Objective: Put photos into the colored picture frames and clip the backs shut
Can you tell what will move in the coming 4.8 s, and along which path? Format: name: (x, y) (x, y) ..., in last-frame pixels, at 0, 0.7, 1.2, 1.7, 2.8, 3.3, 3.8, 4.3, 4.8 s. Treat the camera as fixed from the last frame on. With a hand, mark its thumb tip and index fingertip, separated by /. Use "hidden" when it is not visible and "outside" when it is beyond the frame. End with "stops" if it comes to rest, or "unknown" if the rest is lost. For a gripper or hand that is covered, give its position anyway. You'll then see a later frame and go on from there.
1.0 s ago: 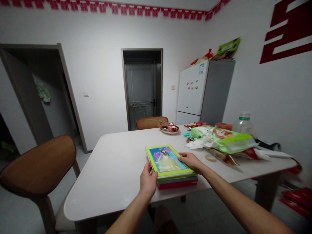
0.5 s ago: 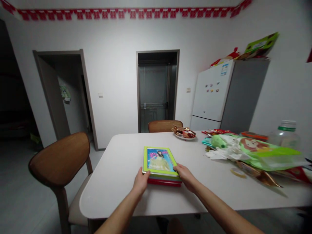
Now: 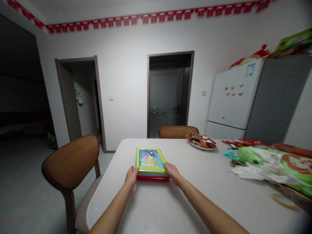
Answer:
green picture frame: (151, 161) (159, 178) (159, 178) (149, 164) (155, 219) (156, 218) (157, 224) stops
light blue picture frame: (152, 175) (151, 164) stops
left hand: (139, 167)/(136, 164) (161, 157)/(148, 135) (136, 151)/(146, 171) (142, 173)/(146, 177) unknown
right hand: (164, 163)/(161, 161) (160, 162)/(159, 135) (157, 151)/(157, 172) (154, 181)/(150, 176) (178, 217)/(170, 195) (180, 219)/(170, 205) (173, 209)/(168, 212) outside outside/(156, 229)

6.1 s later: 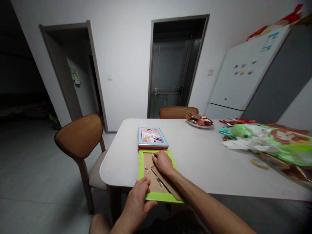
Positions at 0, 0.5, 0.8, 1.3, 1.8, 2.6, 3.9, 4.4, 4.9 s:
green picture frame: (158, 174) (160, 175) (159, 174) (165, 186) (161, 173) (171, 175) (176, 183) stops
brown backing board with stand: (157, 174) (159, 174) (158, 173) (157, 165) (122, 168) (122, 174) stops
photo of woman in yellow dress: hidden hidden hidden hidden (160, 173) (161, 164) (139, 170) (154, 162) (170, 172)
left hand: (153, 203)/(152, 184) (153, 203)/(151, 183) (152, 202)/(151, 181) (148, 175)/(144, 165) (114, 170)/(114, 168) (173, 191)/(175, 171) (138, 188)/(145, 172) (145, 168)/(145, 161) (158, 195)/(156, 177)
right hand: (153, 156)/(154, 159) (154, 160)/(153, 157) (161, 176)/(158, 166) (160, 170)/(155, 159) (175, 169)/(174, 160) (175, 162)/(179, 149) (153, 166)/(150, 155) (167, 161)/(165, 157) (178, 163)/(172, 162)

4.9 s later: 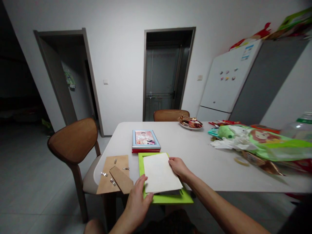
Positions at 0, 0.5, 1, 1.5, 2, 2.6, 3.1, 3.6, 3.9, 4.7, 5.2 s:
green picture frame: (162, 178) (160, 176) (158, 177) (158, 174) (158, 174) (158, 174) (155, 174) (155, 174) (153, 174) stops
brown backing board with stand: (115, 174) (115, 174) (115, 173) (120, 171) (142, 172) (156, 173) (155, 173) (155, 173) (153, 173) (151, 172) (149, 170)
left hand: (149, 195)/(148, 177) (149, 198)/(149, 180) (116, 196)/(120, 177) (119, 187)/(122, 178) (148, 193)/(152, 183) (158, 190)/(162, 188) (152, 205)/(152, 187) (151, 204)/(150, 182) (149, 202)/(149, 181) (148, 202)/(149, 185) (147, 202)/(149, 183)
right hand: (169, 164)/(163, 163) (167, 162)/(161, 161) (162, 166)/(162, 161) (125, 180)/(127, 166) (159, 185)/(151, 171) (171, 187)/(165, 177) (169, 172)/(165, 169) (167, 170)/(162, 171) (163, 176)/(159, 173) (157, 193)/(150, 194) (144, 173)/(142, 175)

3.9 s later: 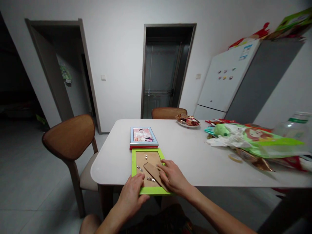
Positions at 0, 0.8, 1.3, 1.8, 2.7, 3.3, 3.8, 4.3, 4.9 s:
green picture frame: (150, 170) (149, 169) (148, 170) (148, 173) (149, 176) (168, 163) (186, 157) stops
light blue picture frame: (143, 136) (143, 136) (143, 136) (143, 136) (143, 136) (143, 136) (143, 136) (143, 136) (140, 143)
brown backing board with stand: (150, 169) (149, 168) (148, 166) (147, 171) (149, 175) (165, 160) hidden hidden hidden
pink portrait photo with cream back: (143, 135) (143, 135) (143, 135) (143, 135) (143, 135) (143, 135) (143, 135) (143, 135) (140, 141)
left hand: (146, 196)/(146, 177) (145, 196)/(146, 181) (144, 197)/(146, 179) (143, 200)/(144, 179) (144, 205)/(146, 185) (162, 188)/(162, 177) (173, 171)/(170, 159) (168, 171)/(165, 160) (136, 149)/(136, 149)
right hand: (160, 172)/(156, 169) (154, 188)/(147, 189) (141, 169)/(140, 171) (144, 161)/(141, 161) (145, 149)/(146, 151) (164, 166)/(157, 165) (194, 152)/(192, 148) unknown

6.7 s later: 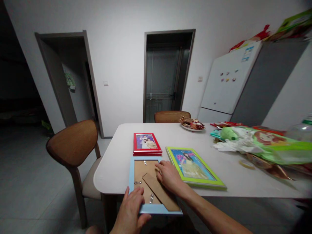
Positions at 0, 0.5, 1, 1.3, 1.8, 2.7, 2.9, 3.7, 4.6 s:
light blue picture frame: (151, 183) (150, 182) (152, 182) (152, 182) (150, 179) (156, 192) (153, 179) (154, 174) (155, 181)
brown backing board with stand: (150, 182) (149, 177) (150, 181) (150, 181) (149, 177) (132, 171) (116, 177) (110, 180) (110, 180)
pink portrait photo with cream back: hidden hidden hidden hidden hidden hidden (152, 177) (151, 167) (130, 178)
left hand: (146, 217)/(147, 201) (146, 214)/(148, 197) (147, 214)/(148, 192) (148, 213)/(148, 192) (146, 208)/(148, 196) (123, 174)/(121, 169) (108, 177)/(108, 174) (159, 186)/(160, 168) (117, 193)/(115, 186)
right hand: (156, 171)/(154, 169) (138, 178)/(137, 179) (147, 163)/(147, 164) (147, 164)/(145, 160) (151, 192)/(148, 190) (150, 172)/(147, 161) (164, 173)/(163, 163) (161, 162)/(161, 148) (164, 173)/(162, 166)

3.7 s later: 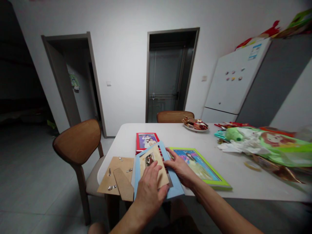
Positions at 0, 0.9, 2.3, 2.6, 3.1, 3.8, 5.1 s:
light blue picture frame: (157, 173) (158, 180) (161, 200) (157, 184) (157, 181) (157, 180) (153, 179)
brown backing board with stand: (117, 175) (117, 175) (117, 175) (117, 175) (117, 175) (118, 177) (153, 179)
pink portrait photo with cream back: (154, 166) (133, 177) (151, 165) (162, 177) (158, 175) (156, 178) hidden
left hand: (162, 185)/(163, 168) (121, 191)/(119, 184) (141, 170)/(139, 162) (147, 198)/(144, 180) (151, 211)/(149, 196) (111, 197)/(114, 178) (155, 206)/(152, 194)
right hand: (164, 162)/(164, 148) (167, 173)/(165, 166) (160, 161)/(155, 156) (167, 168)/(161, 163) (162, 166)/(159, 162) (152, 172)/(153, 169) (166, 192)/(159, 183)

